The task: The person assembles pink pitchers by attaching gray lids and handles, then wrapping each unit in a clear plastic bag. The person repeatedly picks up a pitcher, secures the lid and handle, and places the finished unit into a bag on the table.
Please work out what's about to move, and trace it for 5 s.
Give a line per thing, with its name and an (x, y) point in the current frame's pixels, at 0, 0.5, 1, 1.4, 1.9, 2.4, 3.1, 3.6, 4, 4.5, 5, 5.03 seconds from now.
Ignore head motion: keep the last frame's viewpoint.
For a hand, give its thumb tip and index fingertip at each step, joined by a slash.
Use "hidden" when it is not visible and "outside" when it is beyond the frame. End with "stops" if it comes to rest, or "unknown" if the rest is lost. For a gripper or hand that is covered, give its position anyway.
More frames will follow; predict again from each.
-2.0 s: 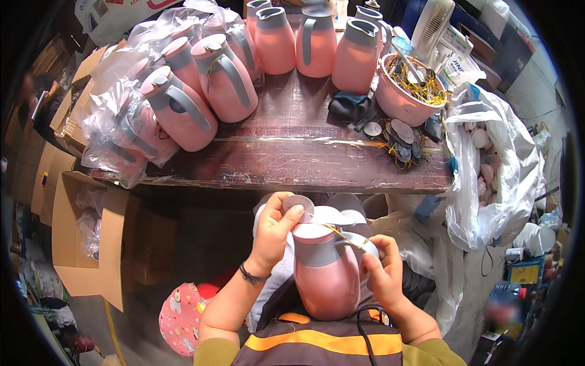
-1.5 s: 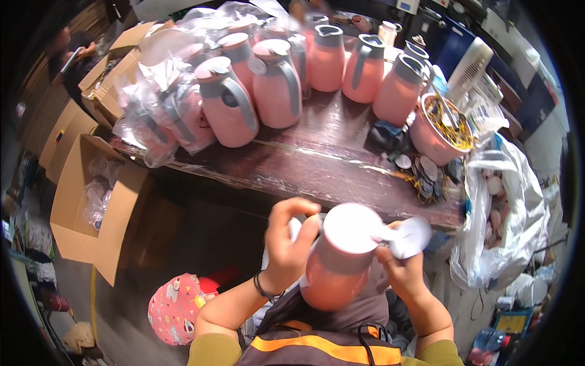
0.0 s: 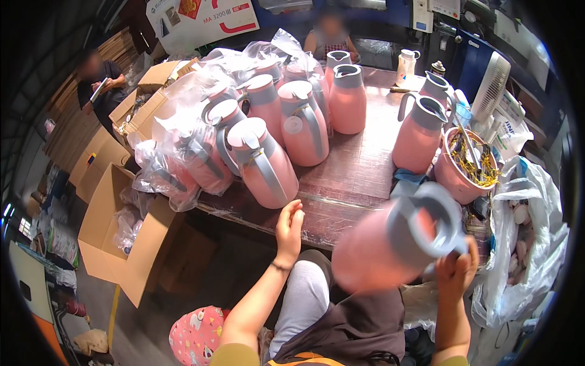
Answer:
pink pitcher with gray handle: (393, 242) (356, 325) (361, 322) (351, 312) (367, 304) (358, 292) (372, 290) (384, 286) (364, 304) (380, 280) (369, 277) (369, 277)
gray round pitcher base: hidden hidden hidden (408, 362) (405, 314) (423, 301) (421, 289) (429, 266) (406, 313) (431, 261) (418, 270) (417, 269)
left hand: (302, 213)/(302, 204) (349, 307)/(341, 297) (354, 303)/(350, 292) (331, 272)/(329, 271) (315, 279)/(330, 276) (314, 278)/(327, 278) (311, 278)/(319, 272) (340, 321)/(329, 282) (316, 271)/(328, 276) (320, 292)/(317, 268) (298, 278)/(308, 262) (298, 281)/(305, 263)
right hand: (468, 262)/(452, 248) (411, 330)/(407, 337) (401, 332)/(404, 329) (421, 349)/(418, 349) (422, 298)/(419, 290) (421, 339)/(420, 320) (417, 322)/(417, 308) (439, 286)/(423, 283) (391, 356)/(393, 337) (441, 282)/(424, 275) (422, 301)/(411, 284) (422, 300)/(410, 283)

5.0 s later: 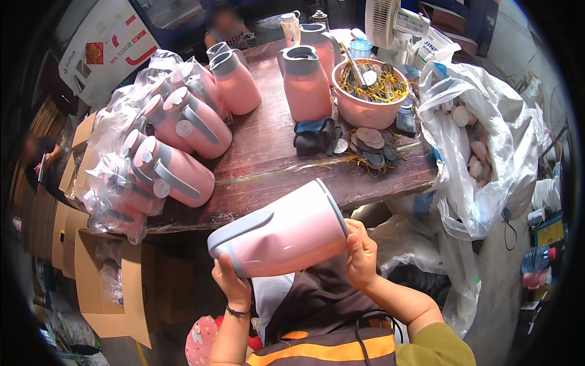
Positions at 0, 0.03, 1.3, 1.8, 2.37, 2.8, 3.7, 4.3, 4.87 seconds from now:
pink pitcher with gray handle: (283, 233) (283, 233) (304, 259) (307, 272) (303, 279) (302, 278) (294, 296) (299, 295) (303, 281)
gray round pitcher base: (333, 209) (332, 209) (355, 258) (345, 295) hidden hidden hidden hidden hidden
pink pitcher lid: hidden hidden hidden hidden hidden (476, 174) (322, 286) (335, 268) (348, 247)
left hand: (219, 257)/(231, 241) (219, 259)/(229, 242) (248, 248)/(262, 245) (242, 234)/(270, 236) (273, 260)/(268, 244) (260, 272)/(263, 267) (295, 275)/(305, 262) (307, 275)/(311, 260) (336, 286)/(325, 277)
right hand: (352, 239)/(336, 225) (351, 238)/(335, 225) (355, 206)/(329, 210) (361, 265)/(341, 248) (469, 170)/(473, 163) (474, 180)/(484, 168) (337, 307)/(302, 283) (324, 279)/(321, 251) (329, 240)/(330, 229)

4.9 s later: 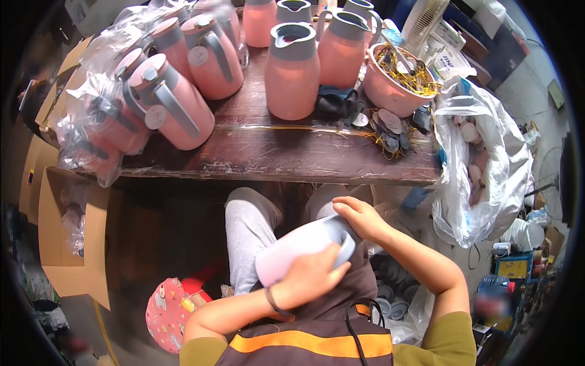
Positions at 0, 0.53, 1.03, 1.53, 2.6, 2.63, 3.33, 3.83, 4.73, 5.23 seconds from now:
pink pitcher with gray handle: (302, 252) (282, 274) (297, 231) (304, 225) (304, 235) (304, 235) (308, 238) (301, 248) (152, 125) (154, 121)
pink pitcher lid: (351, 222) (324, 272) (301, 177) (294, 170) (296, 167) (296, 167) (309, 170) (304, 218) (129, 99) (124, 89)
round tag with gold string: hidden hidden hidden (397, 106) (310, 216) (308, 217) (310, 204) (287, 197) hidden hidden
pink pitcher with gray handle: (292, 73) (292, 73) (292, 73) (292, 73) (292, 73) (292, 73) (292, 73) (292, 73) (284, 75) (298, 201)
left hand: (341, 262)/(328, 250) (299, 227)/(292, 231) (286, 238)/(285, 233) (277, 214)/(295, 210) (296, 232)/(310, 208) (296, 235)/(311, 210) (298, 200)/(291, 191) (285, 197)/(288, 189) (168, 162)/(141, 151) (278, 242)/(258, 179)
right hand: (337, 210)/(335, 200) (318, 291)/(311, 263) (379, 121)/(382, 116) (397, 109)/(401, 104) (321, 212)/(311, 223) (319, 212)/(306, 223) (313, 230)/(306, 214) (330, 244)/(333, 232) (265, 52)/(266, 30) (335, 211)/(353, 180)

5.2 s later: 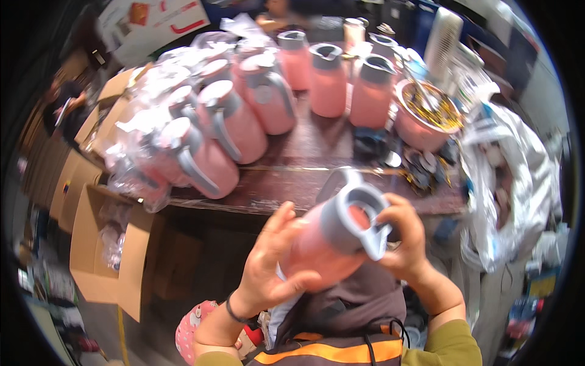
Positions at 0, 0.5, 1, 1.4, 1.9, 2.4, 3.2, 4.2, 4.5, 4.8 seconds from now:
pink pitcher with gray handle: (334, 238) (349, 288) (337, 287) (334, 265) (334, 258) (354, 263) (342, 245) (344, 269) (351, 270) (340, 276)
gray round pitcher base: hidden hidden hidden (423, 291) (403, 297) (411, 261) hidden hidden hidden hidden
pink pitcher lid: hidden hidden hidden hidden hidden hidden hidden (494, 204) (417, 244) (385, 259)
left hand: (316, 273)/(301, 224) (343, 283)/(325, 272) (338, 251)/(321, 256) (290, 242)/(305, 243) (282, 248)/(298, 249) (297, 253)/(312, 252) (303, 251)/(276, 216) (337, 269)/(333, 261) (360, 277)/(352, 267) (358, 284)/(353, 270)
right hand: (364, 246)/(378, 219) (404, 301)/(403, 305) (408, 322)/(408, 320) (419, 302)/(426, 290) (402, 303)/(402, 295) (402, 291)/(409, 265) (405, 240)/(388, 238) (491, 205)/(497, 201) (423, 243)/(419, 222) (377, 277)/(385, 236)

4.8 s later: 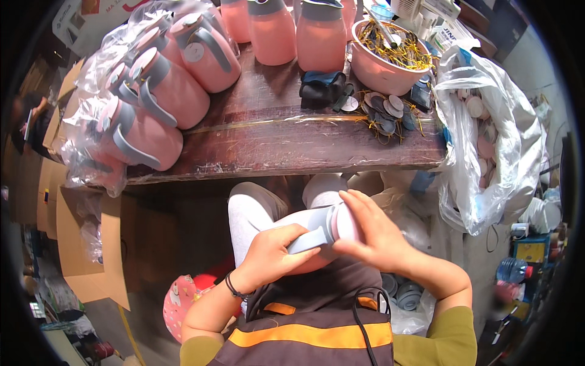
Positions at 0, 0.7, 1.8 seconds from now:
pink pitcher lid: (345, 224) (342, 214) (329, 206)
left hand: (314, 253)/(308, 236) (327, 256)/(315, 242) (342, 276)/(334, 254)
right hand: (336, 246)/(345, 196) (332, 221)/(338, 192) (328, 203)/(326, 192)

